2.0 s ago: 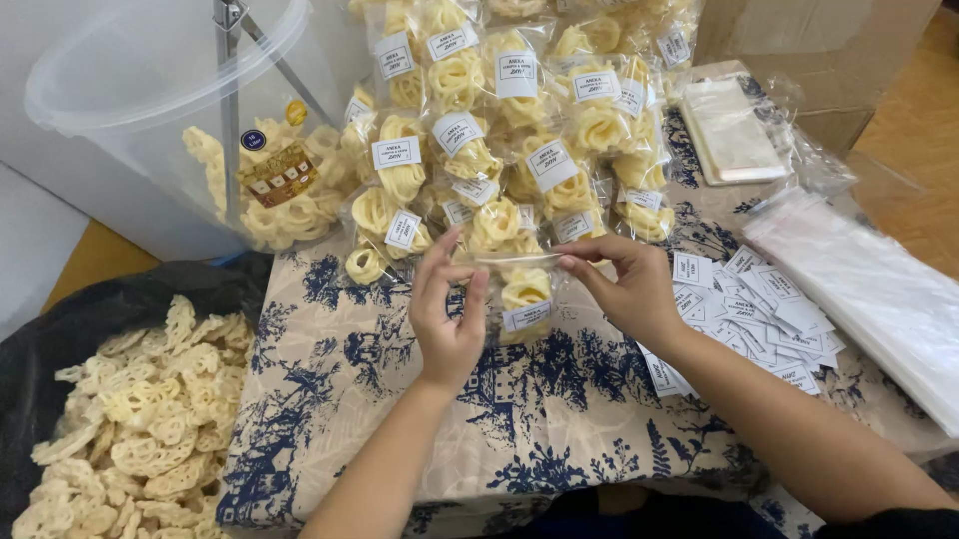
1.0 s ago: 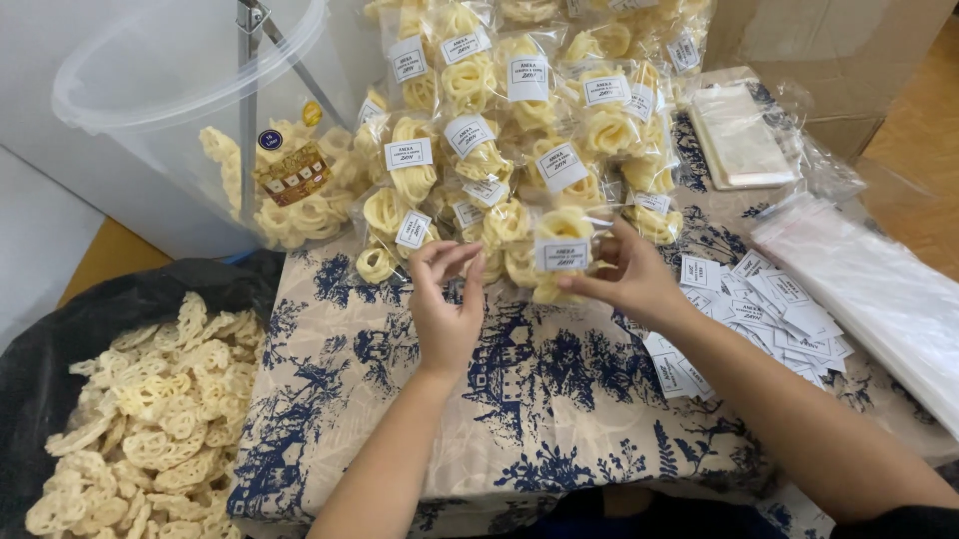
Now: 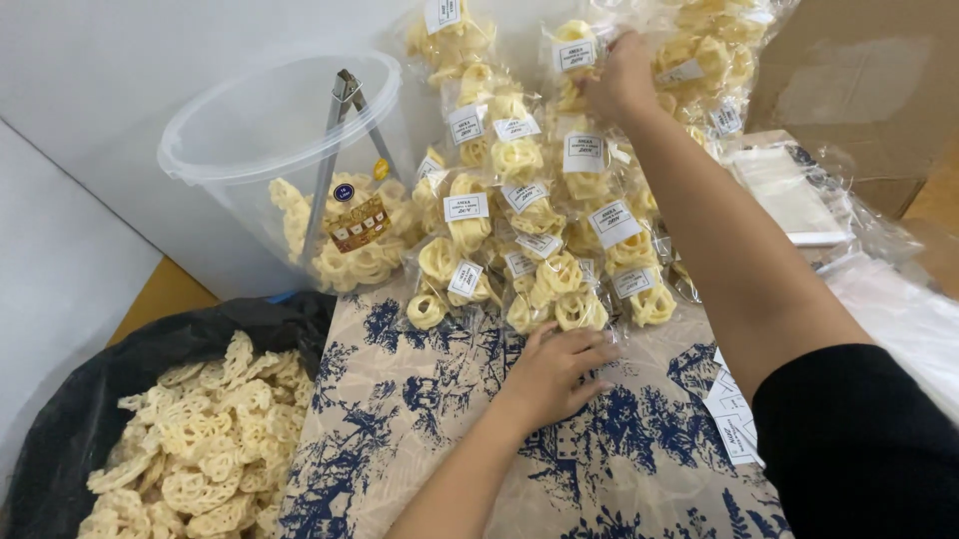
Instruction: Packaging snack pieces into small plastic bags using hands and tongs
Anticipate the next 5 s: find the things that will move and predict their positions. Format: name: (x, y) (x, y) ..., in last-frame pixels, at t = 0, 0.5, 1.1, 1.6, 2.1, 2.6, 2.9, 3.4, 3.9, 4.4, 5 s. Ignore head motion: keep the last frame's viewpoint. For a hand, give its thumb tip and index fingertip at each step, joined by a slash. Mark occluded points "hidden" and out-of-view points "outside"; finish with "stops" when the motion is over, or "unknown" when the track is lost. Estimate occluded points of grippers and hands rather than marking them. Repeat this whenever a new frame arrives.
small clear plastic bag: hidden hidden hidden (906, 254) (723, 247) (637, 364) (630, 364) (634, 361) (642, 353) (621, 334) (626, 329)
left hand: (609, 387)/(624, 355) (618, 381)/(630, 355) (628, 379)/(625, 334) (622, 371)/(631, 335) (664, 317)/(629, 275) (599, 301)/(597, 299) (609, 314)/(585, 319) (622, 313)/(605, 307) (614, 310)/(611, 306) (621, 325)/(603, 315) (629, 331)/(620, 326)
right hand: (585, 86)/(600, 64) (685, 80)/(724, 36) (916, 281)/(949, 280) outside (788, 272)/(840, 166) (662, 359)/(657, 272) (651, 373)/(644, 285) (645, 373)/(637, 291) (651, 350)/(653, 281) (645, 343)/(656, 275) (644, 328)/(649, 320)

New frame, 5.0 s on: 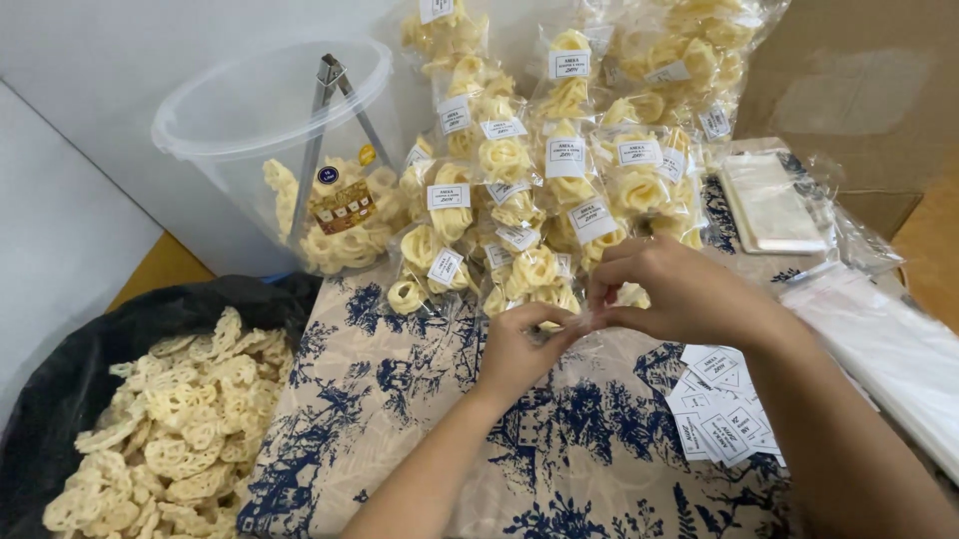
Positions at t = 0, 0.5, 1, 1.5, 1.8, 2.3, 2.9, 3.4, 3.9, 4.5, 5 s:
small clear plastic bag: (581, 326) (577, 343) (604, 268) (593, 263) (593, 262) (593, 262) (586, 273) (587, 266) (592, 259) (587, 264) (596, 258)
left hand: (587, 329)/(580, 324) (597, 329)/(587, 324) (543, 300)/(544, 291) (519, 282)/(523, 278) (519, 285)/(523, 280) (516, 283)/(520, 266) (502, 277)/(512, 276) (502, 275)/(512, 266) (532, 293)/(513, 257) (522, 288)/(517, 280) (537, 292)/(542, 282)
right hand: (594, 326)/(600, 318) (580, 360)/(585, 346) (717, 201)/(656, 198) (703, 247)/(638, 206) (708, 245)/(643, 196) (710, 245)/(651, 200) (696, 254)/(633, 213) (707, 247)/(645, 201) (716, 234)/(658, 180) (702, 244)/(640, 199) (708, 231)/(653, 181)

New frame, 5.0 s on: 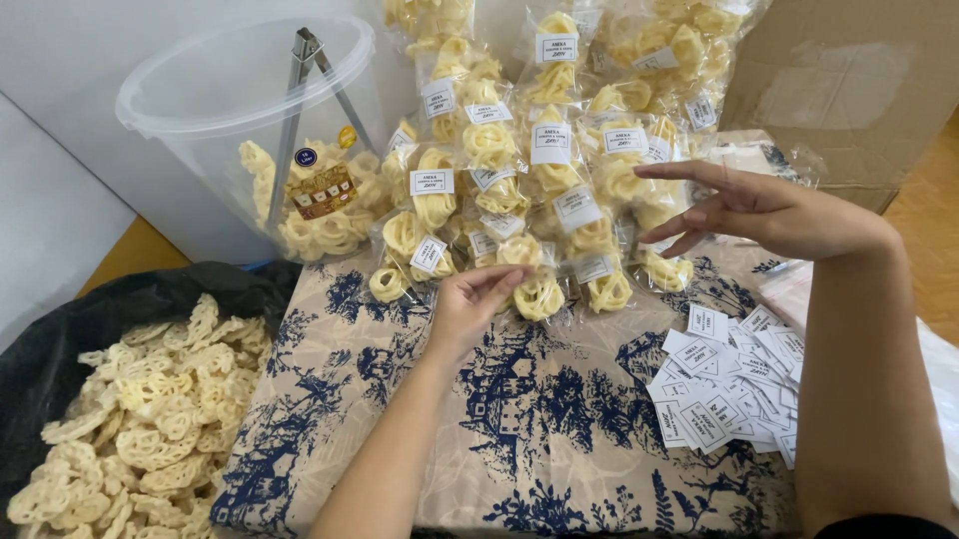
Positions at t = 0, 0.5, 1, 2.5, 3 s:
small clear plastic bag: (581, 247) (579, 253) (468, 242) (393, 266) (402, 232)
left hand: (521, 282)/(526, 271) (522, 287)/(517, 278) (430, 274)/(454, 212) (347, 240)/(366, 219) (327, 250)/(364, 202)
right hand: (694, 220)/(640, 168) (698, 227)/(643, 175) (550, 280)/(486, 261) (503, 281)/(457, 257) (526, 254)/(483, 217)

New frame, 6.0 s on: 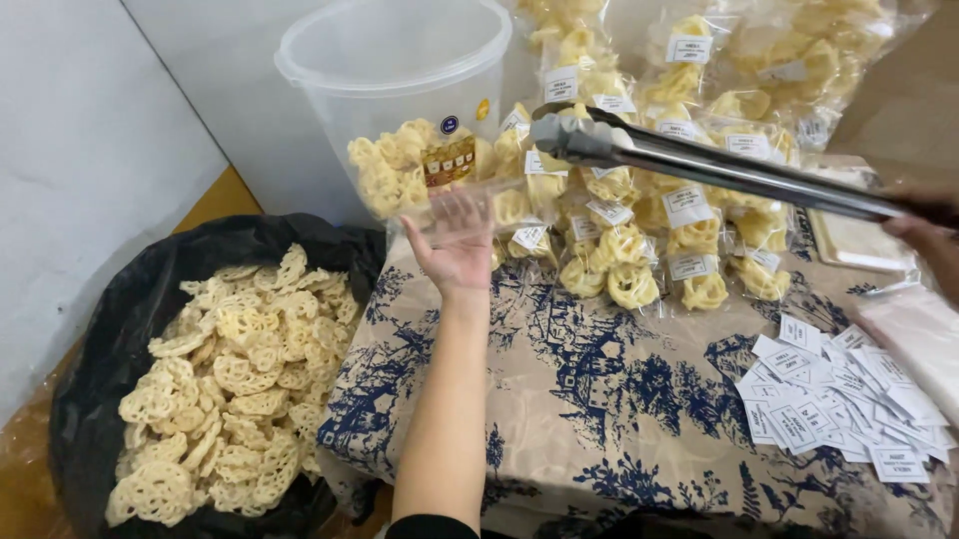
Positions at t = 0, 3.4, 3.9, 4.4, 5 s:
small clear plastic bag: (457, 214) (464, 228) (461, 230) (464, 229) (452, 233)
metal tongs: (719, 168) hidden hidden (717, 123) (721, 191)
yellow snack piece: hidden hidden hidden (558, 75) (559, 174)
left hand: (404, 216)/(433, 194) (437, 209)/(447, 214) (437, 212)/(446, 217) (433, 215)/(447, 210) (423, 218)/(442, 212)

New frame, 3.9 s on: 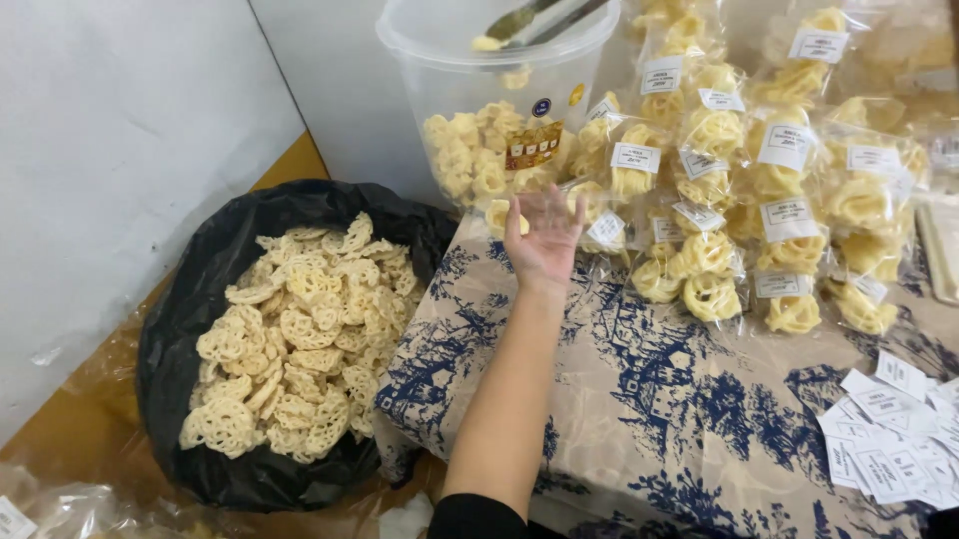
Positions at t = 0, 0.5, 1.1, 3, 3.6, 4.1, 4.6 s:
small clear plastic bag: (539, 217) (543, 217) (529, 219) (559, 218) (530, 218) stops
metal tongs: hidden (846, 130) (829, 208) (541, 37) (561, 82) stops
yellow snack piece: (501, 217) (510, 219) (499, 221) (525, 220) (496, 222) stops
yellow snack piece: hidden (664, 61) (642, 170) (566, 219) (534, 214) stops
left hand: (517, 196)/(526, 202) (513, 199)/(528, 195) (501, 201)/(521, 196) (544, 200)/(551, 195) (510, 198)/(518, 197) stops

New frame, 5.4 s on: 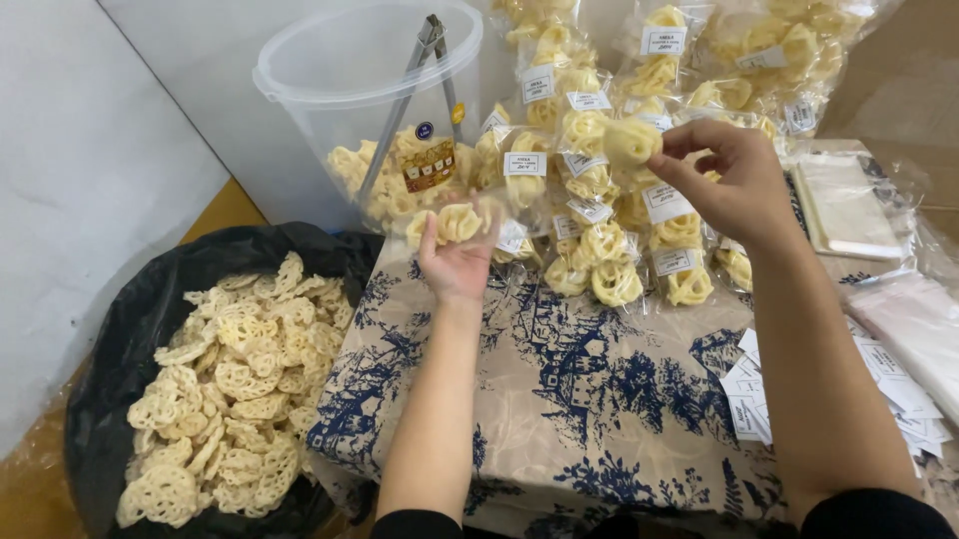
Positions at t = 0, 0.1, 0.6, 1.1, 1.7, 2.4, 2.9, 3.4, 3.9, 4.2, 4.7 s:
small clear plastic bag: (457, 225) (467, 229) (480, 227) (498, 228) (567, 250) (558, 246) (552, 247) (605, 264) (613, 266) (631, 270) (713, 265)
yellow snack piece: (423, 231) (431, 230) (441, 228) (466, 226) (534, 234) (525, 232) (516, 234) (559, 238) (563, 241) (580, 238) (660, 275)
yellow snack piece: (460, 223) (473, 227) (484, 226) (504, 228) (570, 252) (563, 248) (556, 248) (608, 269) (604, 265) (622, 269) (712, 268)
yellow snack piece: (631, 144) (621, 125) hidden hidden hidden hidden hidden hidden hidden hidden hidden
white printed paper label: hidden hidden hidden (807, 328) (807, 328) (809, 322) (744, 250) (677, 268) (664, 282) (675, 286) (769, 235)
left hand: (434, 213)/(445, 201) (443, 214)/(455, 202) (453, 213)/(462, 203) (471, 215)/(489, 200) (547, 229)/(556, 218) (541, 228)/(549, 215) (522, 227)/(533, 211) (583, 242)/(593, 235) (588, 241)/(594, 245) (597, 243)/(611, 237) (650, 284)/(644, 254)
right hand: (653, 161)/(647, 158) (638, 142)/(636, 132) (393, 33)/outside outside (879, 368)/(893, 338) (809, 335)/(813, 299) (752, 273)/(752, 253) (679, 279)/(678, 262) (691, 326)/(656, 303) (675, 299)/(664, 294) (785, 250)/(774, 222)

